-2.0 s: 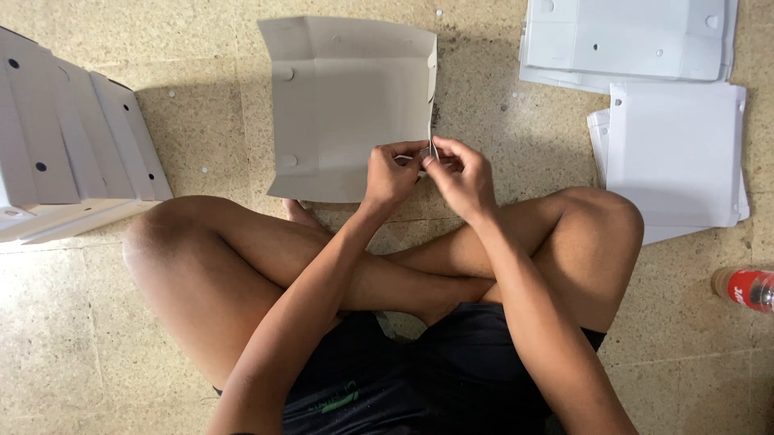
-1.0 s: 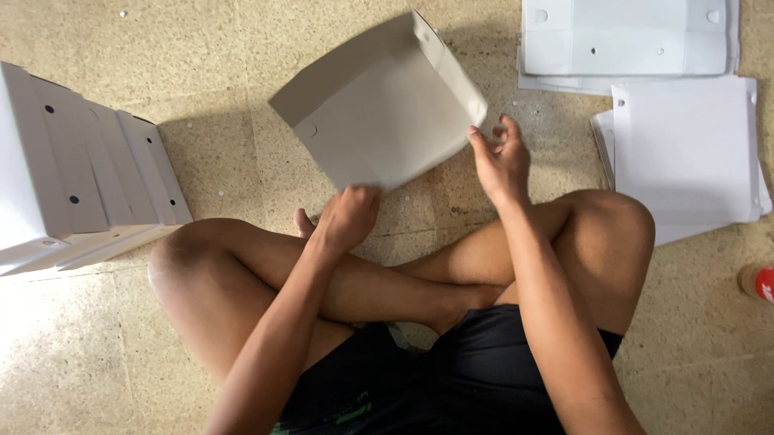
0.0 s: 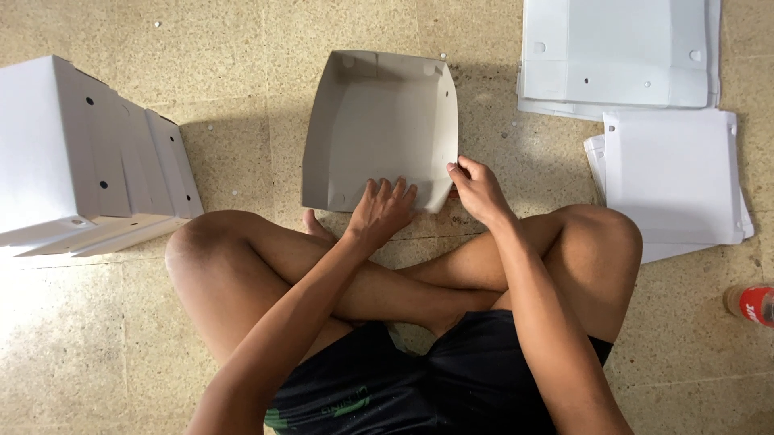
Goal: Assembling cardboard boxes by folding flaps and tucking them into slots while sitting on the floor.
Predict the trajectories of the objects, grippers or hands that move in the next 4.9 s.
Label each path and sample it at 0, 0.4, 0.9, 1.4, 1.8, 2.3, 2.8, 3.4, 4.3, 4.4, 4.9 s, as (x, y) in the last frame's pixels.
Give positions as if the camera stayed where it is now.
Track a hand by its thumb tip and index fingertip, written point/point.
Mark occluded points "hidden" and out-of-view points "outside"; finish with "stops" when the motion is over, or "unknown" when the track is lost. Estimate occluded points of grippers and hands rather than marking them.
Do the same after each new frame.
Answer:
deep white cardboard box with grey interior: (382, 133) (387, 134) (398, 120) (402, 122) (396, 116) (404, 118) (384, 140) (385, 147) (379, 178) (380, 174) (387, 167)
left hand: (410, 214)/(407, 186) (408, 203)/(411, 192) (397, 208)/(401, 183) (392, 194)/(389, 174) (390, 194)/(395, 162) (391, 198)/(413, 175) (418, 219)/(424, 199) (443, 170)/(449, 156) (434, 173)/(444, 162) (435, 172)/(446, 159) (441, 168)/(447, 154)
right hand: (449, 169)/(443, 166) (461, 169)/(460, 157) (452, 176)/(454, 171) (478, 163)/(474, 157) (462, 162)/(464, 164) (468, 165)/(473, 168) (429, 169)/(453, 144) (441, 181)/(472, 161) (453, 168)/(459, 164) (455, 167)/(461, 158) (452, 159)/(462, 158)

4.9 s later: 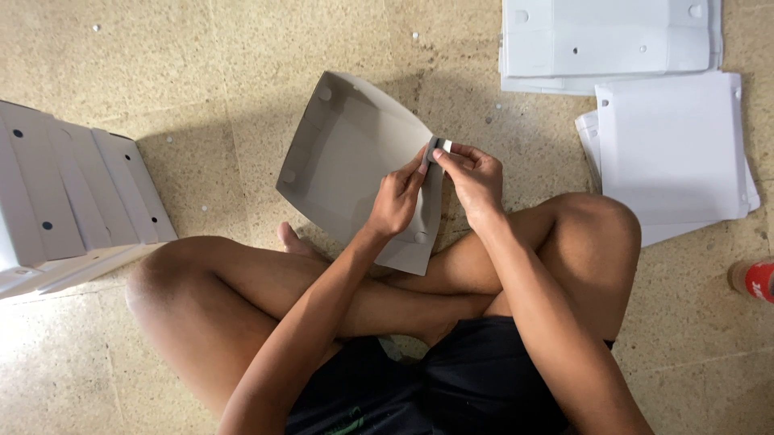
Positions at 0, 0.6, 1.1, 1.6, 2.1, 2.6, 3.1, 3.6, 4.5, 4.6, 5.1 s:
deep white cardboard box with grey interior: (360, 167) (362, 165) (365, 162) (361, 168) (358, 176) (360, 179) (364, 186) (382, 149) (332, 145) stops
left hand: (419, 166)/(426, 147) (414, 144)/(427, 143) (422, 142)/(429, 136) (425, 145)/(427, 136) (428, 141)/(423, 132) (425, 148)/(431, 134) (415, 154)/(430, 138) (418, 226)/(417, 183) (391, 191)/(388, 176) (400, 191)/(390, 173) (386, 187)/(389, 174)
right hand: (432, 151)/(444, 147) (433, 149)/(442, 148) (437, 143)/(444, 141) (435, 143)/(438, 138) (427, 162)/(434, 128) (427, 161)/(434, 134) (438, 155)/(436, 141) (461, 143)/(461, 151) (404, 183)/(405, 175) (399, 182)/(405, 172) (404, 176)/(407, 166)

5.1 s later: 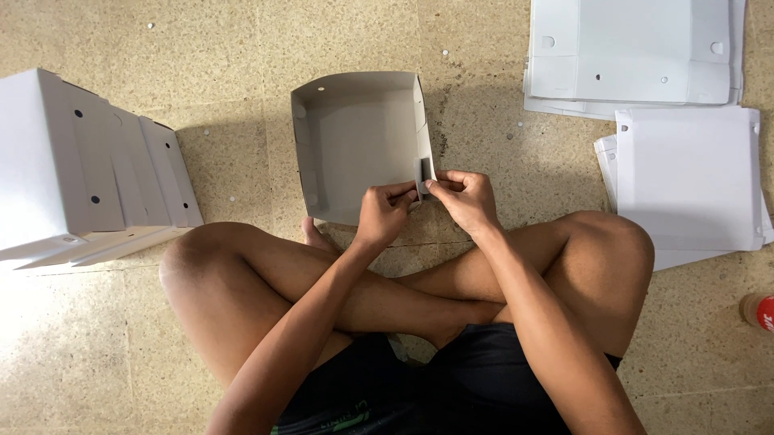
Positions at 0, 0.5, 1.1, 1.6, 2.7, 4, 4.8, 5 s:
deep white cardboard box with grey interior: (362, 149) (358, 146) (360, 142) (346, 163) (398, 126) (416, 175) (410, 182) (415, 184)
left hand: (410, 194)/(414, 183) (410, 192)/(417, 179) (417, 193)/(418, 178) (408, 185)/(409, 176) (383, 203)/(349, 125) (361, 135)/(366, 112) (362, 131)/(367, 125) (356, 124)/(332, 101)
right hand: (428, 185)/(431, 177) (429, 182)/(430, 172) (424, 182)/(432, 165) (411, 197)/(412, 170) (444, 164)/(464, 146) (452, 138)/(449, 106) (445, 123)/(438, 120) (448, 124)/(467, 108)

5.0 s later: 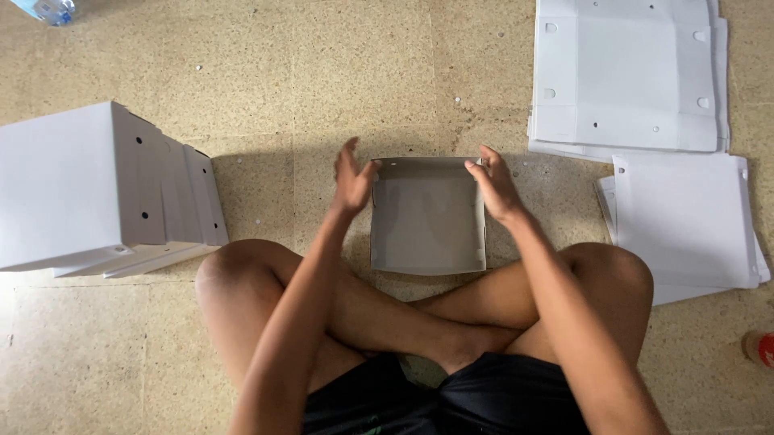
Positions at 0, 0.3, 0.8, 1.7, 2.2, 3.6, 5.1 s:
deep white cardboard box with grey interior: (428, 215) (426, 214) (421, 206) (276, 128) stops
white cardboard lid blank with grey interior: (682, 220) (682, 220) (682, 220) (682, 220) (673, 220) outside (428, 215)
left hand: (378, 157)/(357, 137) (379, 197)/(373, 192) (382, 263)/(362, 229) (330, 195)/(286, 191) (396, 221)/(376, 189) (388, 224)/(380, 195) (400, 161)/(417, 143)
right hand: (462, 161)/(479, 148) (473, 229)/(478, 209) (460, 263)/(478, 208) (296, 186)/(304, 151) (605, 217)/(674, 201) outside (474, 182)/(477, 152)

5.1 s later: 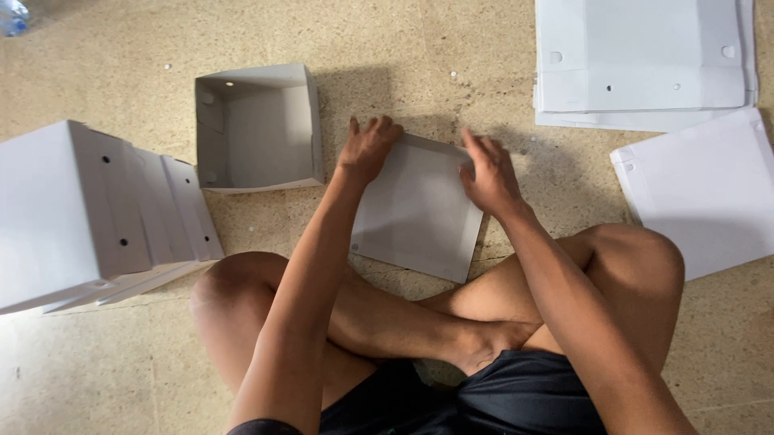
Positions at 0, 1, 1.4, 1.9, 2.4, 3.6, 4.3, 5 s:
white cardboard lid blank with grey interior: (417, 205) (407, 207) (403, 197) (401, 192) (412, 158) (386, 158) (370, 169) (368, 179)
left hand: (383, 148)/(398, 127) (373, 153)/(375, 160) (382, 147)/(386, 136) (419, 143)/(432, 135) (459, 151)/(466, 128) (416, 209)/(422, 202) (421, 209)/(426, 205) (425, 218)/(430, 213)
right hand: (464, 163)/(465, 131) (469, 161)/(457, 158) (466, 151)/(467, 141) (457, 150)/(453, 145) (478, 159)/(479, 152) (435, 205)/(439, 194) (435, 206)/(441, 189) (426, 218)/(435, 208)

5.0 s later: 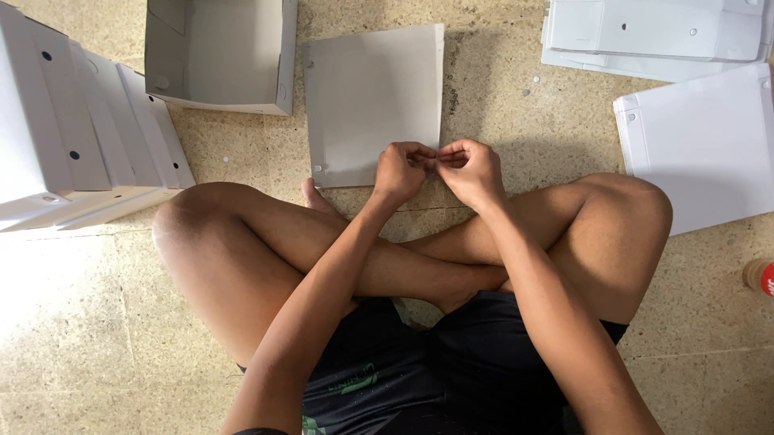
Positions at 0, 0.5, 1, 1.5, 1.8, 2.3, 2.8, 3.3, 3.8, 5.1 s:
white cardboard lid blank with grey interior: (374, 106) (369, 122) (385, 134) (397, 145) (409, 150) (405, 144) (407, 143) (408, 144) (409, 145) (407, 151)
left hand: (427, 165)/(433, 160) (429, 176)/(435, 162) (432, 198)/(439, 185) (431, 98)/(463, 61) (470, 97)/(478, 90) (467, 97)/(466, 96) (472, 105)/(472, 99) (465, 98)/(466, 93) (463, 100)/(470, 96) (465, 114)/(471, 108)
right hand: (429, 164)/(439, 155) (442, 162)/(445, 154) (441, 154)/(451, 146) (471, 123)/(471, 105) (479, 111)/(475, 104) (472, 107)/(469, 99) (477, 98)/(475, 94) (476, 100)/(474, 97) (474, 106)/(472, 102) (482, 114)/(485, 106)

